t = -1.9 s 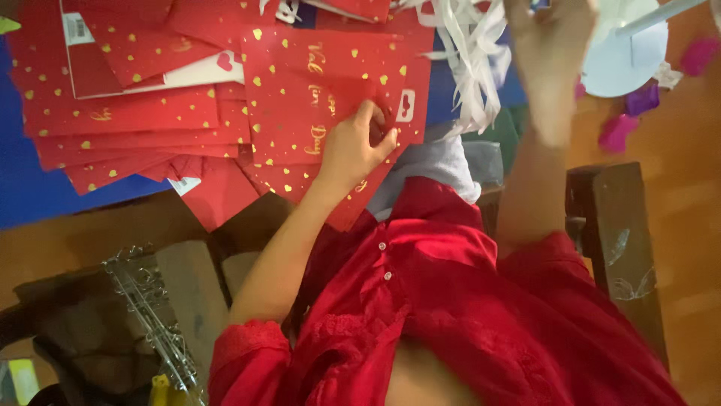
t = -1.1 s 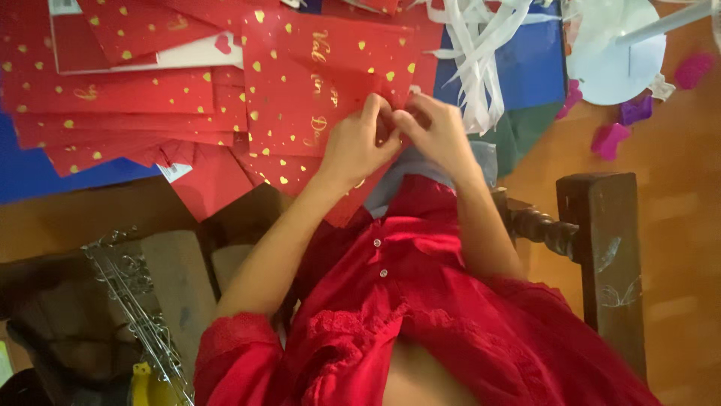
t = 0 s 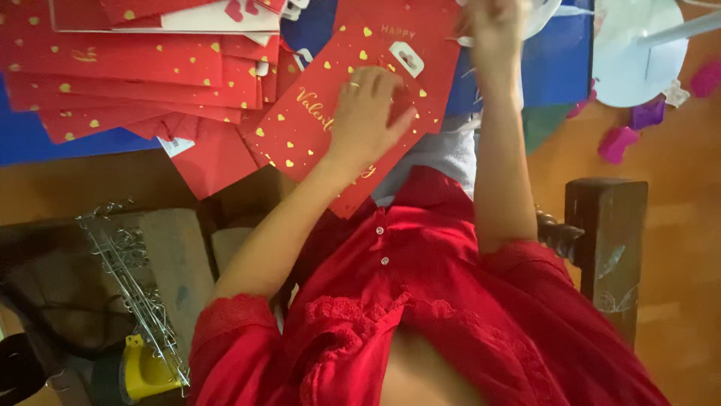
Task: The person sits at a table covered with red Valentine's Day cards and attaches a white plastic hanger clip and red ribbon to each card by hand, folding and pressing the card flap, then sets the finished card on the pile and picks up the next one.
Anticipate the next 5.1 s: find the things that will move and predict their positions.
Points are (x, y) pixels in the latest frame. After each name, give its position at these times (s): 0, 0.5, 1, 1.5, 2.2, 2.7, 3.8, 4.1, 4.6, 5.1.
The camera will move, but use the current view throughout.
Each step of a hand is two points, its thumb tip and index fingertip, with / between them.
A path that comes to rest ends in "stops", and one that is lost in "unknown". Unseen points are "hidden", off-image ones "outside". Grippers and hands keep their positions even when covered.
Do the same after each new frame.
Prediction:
red Valentine gift bag with gold hearts: (332, 118) (327, 131) (332, 131) (342, 128) (345, 135) (345, 127) (336, 135) stops
red ribbon handle: hidden hidden hidden hidden (410, 130) (403, 128) (380, 151) (382, 164) (374, 144) (375, 161)
left hand: (414, 111)/(399, 82) (394, 109)/(380, 107) (395, 116)/(382, 115) (403, 115)/(392, 115) (393, 109)/(382, 112) (385, 101)/(371, 109) (391, 108)/(375, 113) (406, 137)/(396, 117) (386, 93)/(389, 100) (396, 125)/(388, 116)
right hand: outside (409, 88)/(415, 80) (414, 121)/(421, 110) (422, 116)/(418, 104) (405, 106)/(406, 99) (410, 101)/(409, 97) (401, 115)/(392, 96) (402, 116)/(393, 99) stops

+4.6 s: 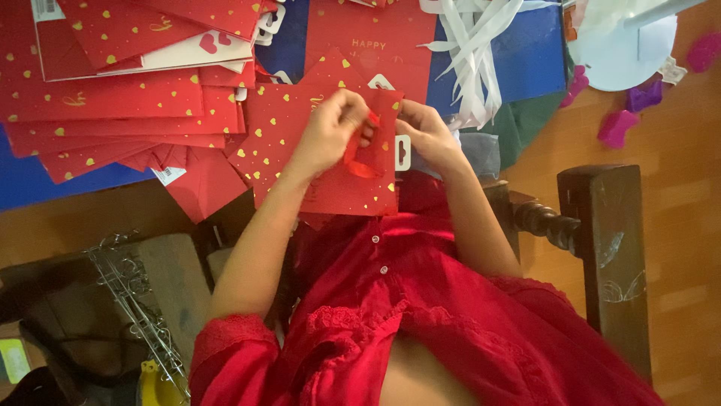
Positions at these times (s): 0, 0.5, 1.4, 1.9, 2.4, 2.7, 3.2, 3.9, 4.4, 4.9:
red Valentine gift bag with gold hearts: (323, 149) (323, 147) (324, 146) (323, 146) (324, 145) (325, 147) (325, 144) (326, 130) stops
red ribbon handle: (351, 156) (355, 171) (352, 169) (350, 170) (351, 168) (337, 130) (321, 95) stops
left hand: (367, 103)/(372, 110) (380, 133)/(372, 125) (377, 122)/(363, 118) (382, 132)/(370, 126) (375, 122)/(363, 121) (350, 86)/(337, 77) (404, 172)/(373, 150) (381, 150)/(372, 144) (398, 159)/(372, 150) (392, 157)/(376, 152)
right hand: (387, 120)/(376, 110) (388, 121)/(377, 111) (384, 120)/(377, 114) (383, 124)/(379, 118) (380, 125)/(377, 119) (381, 122)/(373, 111) (394, 110)/(386, 100) (410, 113)/(395, 112) (400, 152)/(395, 137) (401, 154)/(399, 138)

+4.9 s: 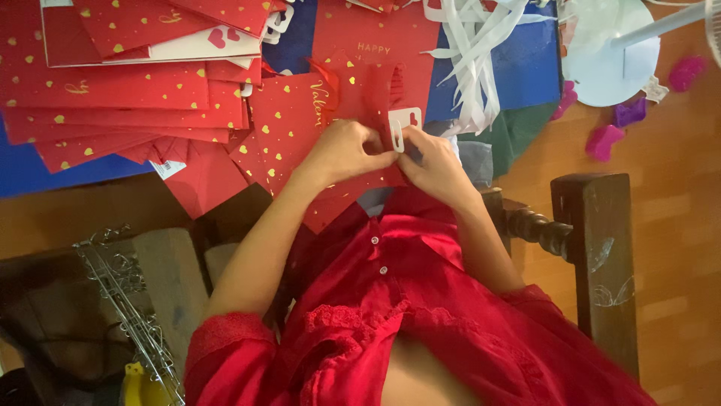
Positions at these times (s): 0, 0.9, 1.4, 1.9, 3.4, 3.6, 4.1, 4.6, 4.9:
left hand: (392, 160)/(375, 155) (385, 154)/(375, 149) (382, 154)/(378, 139) (382, 154)/(374, 142) stops
right hand: (401, 157)/(398, 142) (408, 138)/(408, 131) (393, 149)/(395, 140) (402, 136)/(408, 134) (394, 153)/(397, 143) (399, 142)/(402, 137) (393, 152)/(397, 141) (403, 138)/(408, 127) (393, 152)/(396, 144)

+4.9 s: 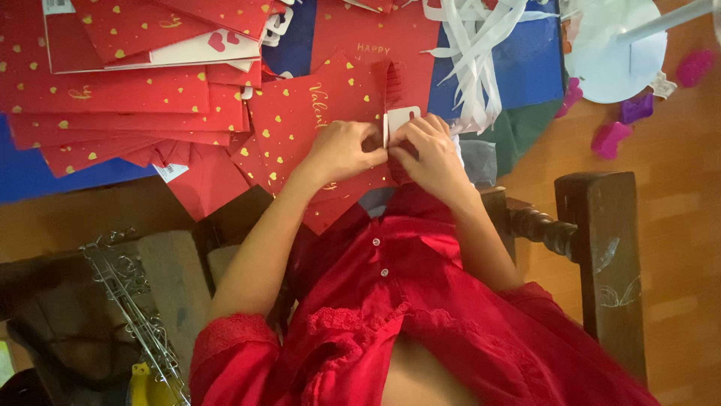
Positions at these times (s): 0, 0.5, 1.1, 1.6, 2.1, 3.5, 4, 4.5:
red ribbon handle: hidden hidden hidden hidden hidden hidden (476, 128) (473, 90)
left hand: (381, 155)/(376, 146) (384, 155)/(379, 142) (384, 154)/(375, 143) (384, 155)/(373, 142) (386, 162)/(384, 148) (396, 158)/(379, 143) (392, 153)/(377, 144) (388, 156)/(388, 136)
right hand: (395, 152)/(398, 143) (397, 154)/(400, 137) (395, 156)/(398, 143) (403, 155)/(399, 146) (405, 151)/(413, 150) (406, 150)/(409, 148) (478, 20)/(469, 20) outside

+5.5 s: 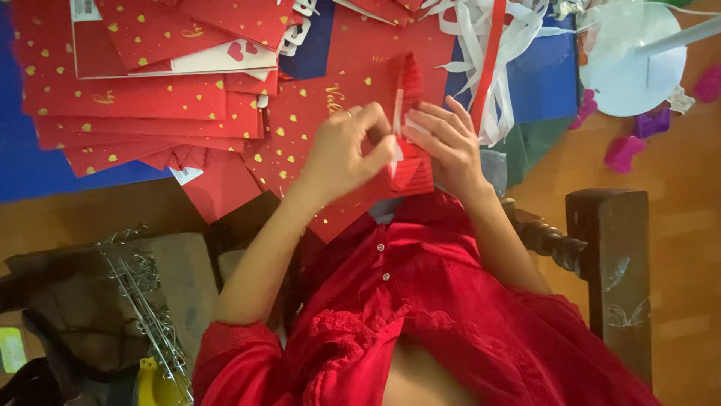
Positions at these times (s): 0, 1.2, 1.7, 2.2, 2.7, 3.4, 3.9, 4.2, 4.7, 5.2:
red Valentine gift bag with gold hearts: (351, 135) (360, 120) (358, 118) (362, 122) (361, 122) (358, 115) stops
red ribbon handle: hidden hidden hidden (399, 133) (392, 139) (391, 122) (377, 119) (384, 133) (389, 132) (384, 121)
left hand: (395, 142)/(384, 136) (413, 149)/(405, 141) (395, 144)/(389, 138) (382, 136)/(380, 132) (413, 147)/(403, 135) (408, 133)/(403, 105) (396, 119)/(392, 116) (405, 138)/(398, 129) (406, 138)/(404, 128) (402, 133)/(399, 128)
right hand: (420, 140)/(409, 128) (447, 139)/(442, 121) (415, 146)/(417, 143) (425, 132)/(423, 142) (421, 134)/(418, 132) (418, 141)/(415, 141) (416, 143)/(411, 147) (411, 147)/(406, 152) (414, 146)/(407, 147) (418, 145)/(412, 142)

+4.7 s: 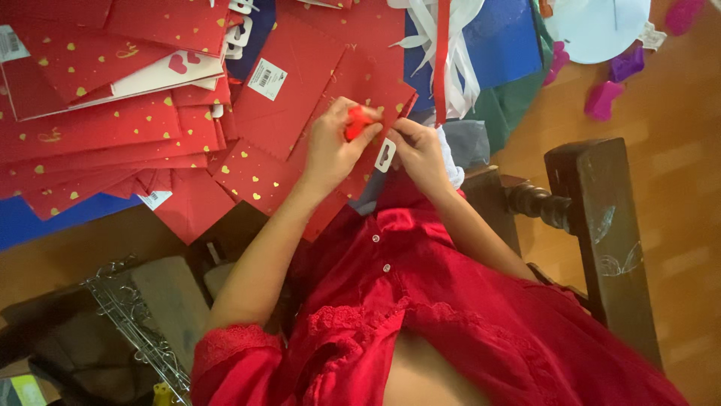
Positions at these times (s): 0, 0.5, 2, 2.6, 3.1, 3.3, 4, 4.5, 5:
red ribbon handle: (357, 121) (350, 110) (378, 100) (312, 76) (260, 107) stops
left hand: (375, 124)/(371, 114) (371, 119)/(366, 114) (377, 125)/(366, 118) (332, 89)/(322, 74) (395, 156)/(378, 133) (379, 121)/(362, 121) (374, 123)/(358, 124) stops
right hand: (387, 130)/(380, 132) (390, 128)/(384, 127) (390, 124)/(390, 123) (390, 118)/(384, 118) (407, 111)/(396, 105) (394, 121)/(383, 110) (364, 147)/(373, 139) (364, 151)/(366, 138) (369, 145)/(372, 134)

